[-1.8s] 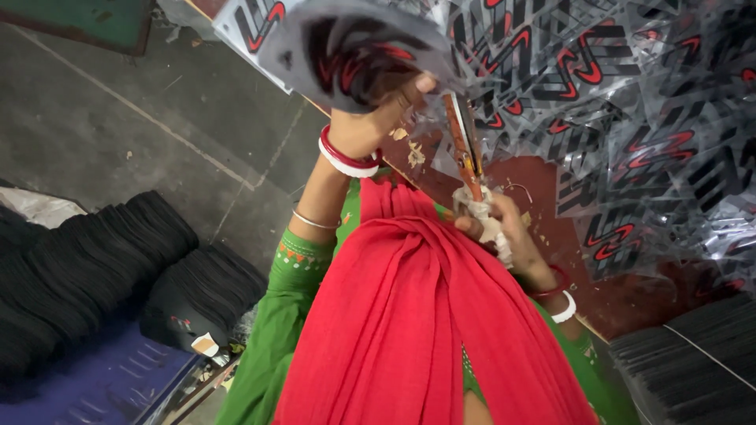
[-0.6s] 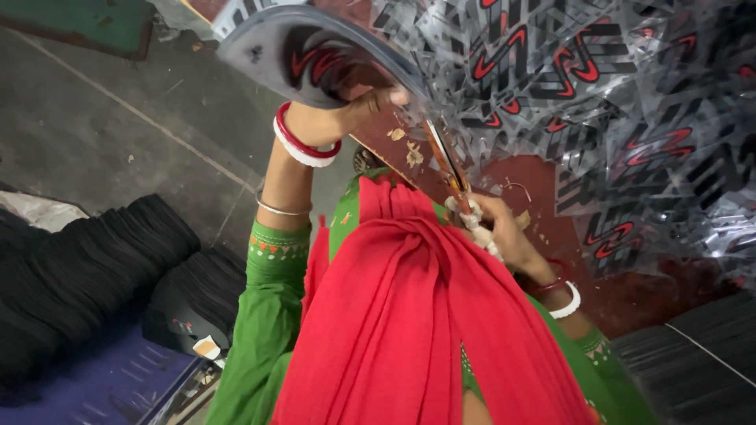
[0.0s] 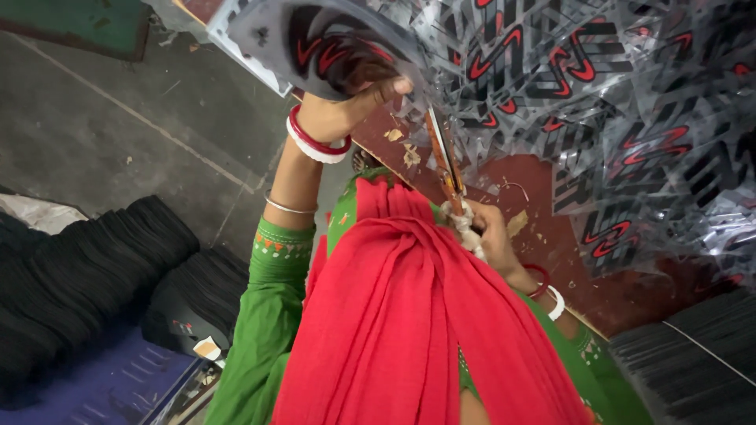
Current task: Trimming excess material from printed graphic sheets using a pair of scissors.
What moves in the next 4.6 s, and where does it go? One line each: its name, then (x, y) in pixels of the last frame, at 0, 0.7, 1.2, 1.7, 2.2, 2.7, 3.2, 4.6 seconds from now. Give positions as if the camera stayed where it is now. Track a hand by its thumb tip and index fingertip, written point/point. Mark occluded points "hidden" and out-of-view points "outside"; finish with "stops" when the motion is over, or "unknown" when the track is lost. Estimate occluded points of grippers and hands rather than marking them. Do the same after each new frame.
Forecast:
scissors with cloth-wrapped handles: (451, 179) (463, 180) (453, 169) (457, 173) (453, 173) (461, 165) (528, 186) (569, 225)
stack of printed graphic sheets: (333, 50) (373, 68) (347, 23) (355, 32) (354, 32) (380, 35) (423, 64) outside
left hand: (406, 90)/(392, 81) (432, 109)/(426, 89) (407, 72)/(401, 50) (414, 85)/(406, 50) (402, 68)/(425, 27) (424, 72)/(424, 58) (461, 100)/(453, 70) (338, 5)/outside
right hand: (446, 235)/(442, 219) (456, 215)/(448, 206) (439, 220)/(440, 201) (438, 217)/(443, 205) (449, 213)/(446, 205) (454, 215)/(448, 223) (454, 213)/(452, 227) (466, 211)/(480, 204)

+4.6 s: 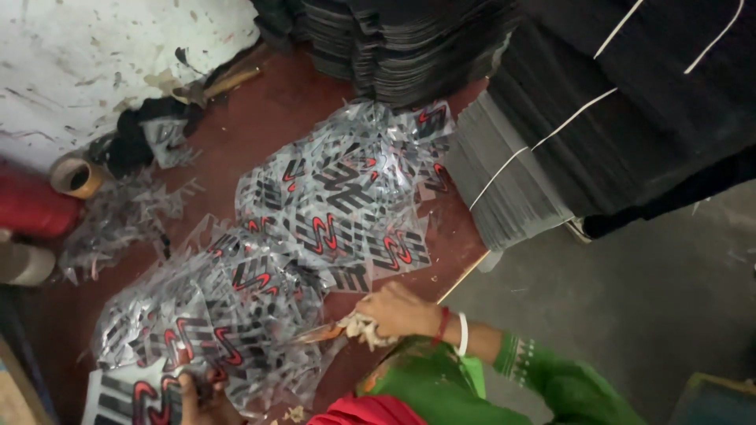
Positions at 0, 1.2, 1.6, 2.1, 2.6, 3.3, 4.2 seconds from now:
scissors with cloth-wrapped handles: (339, 329) (375, 258) stops
stack of printed graphic sheets: (142, 398) (254, 352) (274, 306) (240, 257) (159, 391) (165, 409) outside
clear plastic offcut strip: hidden hidden hidden hidden hidden (331, 273) (277, 316)
left hand: (178, 383)/(183, 361) (252, 394)/(255, 348) (291, 317)/(295, 319) (283, 334)/(283, 321) (227, 357)/(206, 356) (199, 351)/(159, 373) (299, 317)/(276, 314)
right hand: (371, 332)/(371, 316) (275, 328)/(264, 330) (313, 276)/(308, 267) (261, 223)/(254, 220) (225, 315)/(205, 304) (344, 287)/(320, 282) (276, 314)/(269, 315)

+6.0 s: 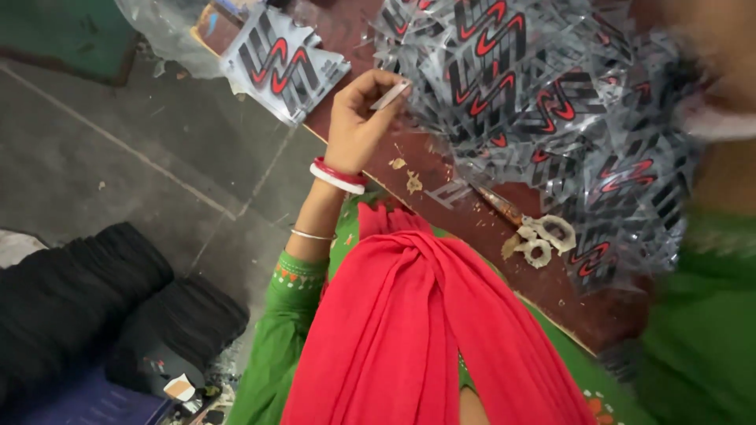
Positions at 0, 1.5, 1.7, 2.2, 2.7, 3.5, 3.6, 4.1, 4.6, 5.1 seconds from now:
scissors with cloth-wrapped handles: (520, 221) (520, 221) (520, 221) (520, 221) (519, 206) (477, 194) (468, 192) (469, 188) stops
clear sheet with black and red logo: hidden (436, 132) (423, 141) (357, 109) (352, 116) (378, 95) (384, 98) (375, 100) (392, 100) (373, 81)
left hand: (404, 96)/(405, 90) (434, 133)/(437, 85) (418, 155)/(442, 81) (333, 110)/(354, 67) (371, 124)/(366, 102) (405, 99)/(397, 81) (409, 102)/(400, 86) (404, 100)/(393, 87) (416, 98)/(407, 84) (397, 77)/(385, 61)
right hand: (533, 116)/(541, 25) (454, 154)/(463, 135) (444, 160)/(453, 141) (506, 149)/(512, 147) (543, 239)/(552, 212) (485, 232)/(472, 220) (476, 230)/(463, 218) (478, 224)/(467, 224) (462, 218)/(472, 236) (473, 224)/(458, 213)

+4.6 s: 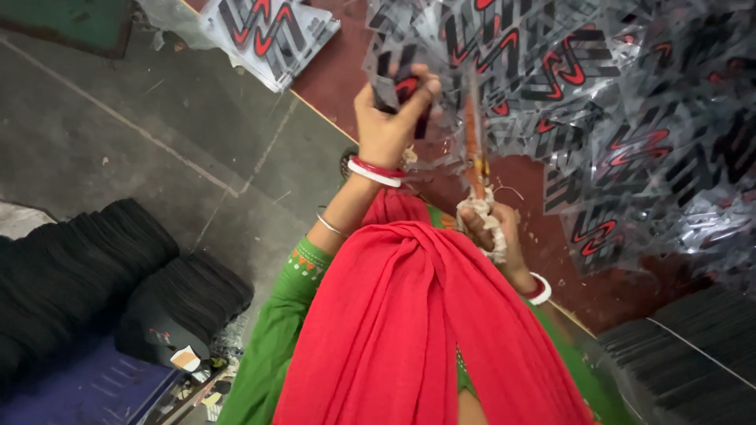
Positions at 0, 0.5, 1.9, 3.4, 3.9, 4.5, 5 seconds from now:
scissors with cloth-wrapped handles: (477, 175) (477, 178) (511, 182) (573, 178) (552, 184) (603, 134) (560, 159)
clear sheet with black and red logo: (404, 85) (385, 63) (276, 27) (261, 38) stops
clear sheet with black and red logo: hidden hidden hidden (478, 13) (470, 18) (465, 54) (437, 74)
left hand: (430, 85)/(421, 70) (411, 61)/(400, 43) (258, 16)/outside outside (477, 21)/outside (455, 17)/outside (428, 33)/(429, 17)
right hand: (464, 214)/(472, 233) (476, 221)/(460, 208) (485, 218)/(486, 212) (503, 204)/(504, 207) (502, 204)/(502, 202) (515, 192)/(484, 191) (514, 214)/(477, 199)

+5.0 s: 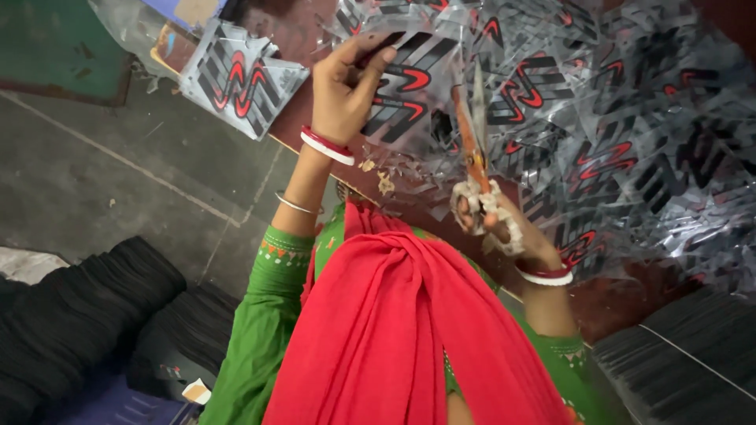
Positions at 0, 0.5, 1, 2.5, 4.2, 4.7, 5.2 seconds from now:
scissors with cloth-wrapped handles: (476, 163) (478, 140) (448, 178) (451, 177) (532, 162) (513, 169) (543, 133)
clear sheet with black and red logo: (404, 92) (411, 111) (375, 64) (348, 49) (223, 71) stops
clear sheet with black and red logo: hidden hidden hidden hidden hidden (404, 82) (393, 54)
left hand: (390, 56)/(389, 41) (398, 78)/(400, 60) (349, 28)/(345, 10) (305, 14)/(303, 10) unknown
right hand: (495, 216)/(461, 205) (482, 197)/(469, 203) (468, 216)/(442, 218) (474, 205)/(449, 213) (502, 186)/(500, 201) (495, 194)/(484, 203) (525, 152)/(502, 165)

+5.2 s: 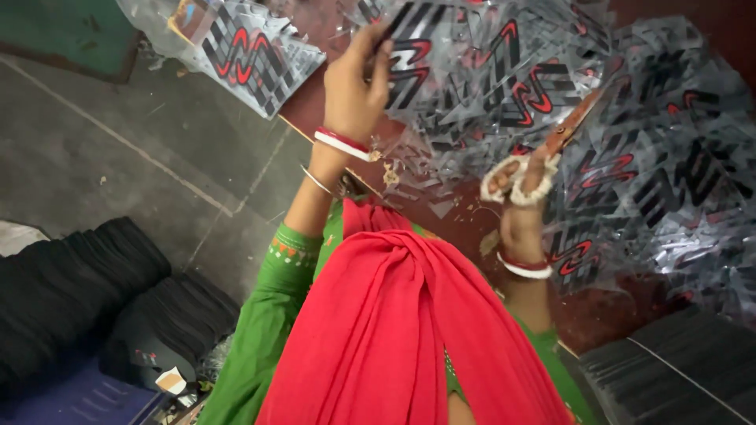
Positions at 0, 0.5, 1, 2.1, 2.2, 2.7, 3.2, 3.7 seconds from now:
scissors with cloth-wrapped handles: (549, 148) (465, 136) (467, 145) (453, 152) (457, 141) (455, 182) (512, 142) (458, 173)
clear sheet with black and red logo: (413, 57) (403, 79) (399, 81) (395, 77) (392, 70) (366, 52) (360, 58) (372, 60)
left hand: (389, 51)/(385, 29) (402, 65)/(398, 51) (395, 68)/(389, 59) (391, 63)/(384, 47) (382, 56)/(375, 41) (352, 25)/(347, 32) (336, 35)/(331, 39) (355, 34)/(347, 37)
right hand: (530, 164)/(506, 175) (461, 174)/(450, 182) (474, 185)/(463, 191) (463, 192)/(449, 209) (463, 181)/(454, 207) (456, 225)/(447, 226) (478, 192)/(475, 196) (479, 211)/(448, 214)

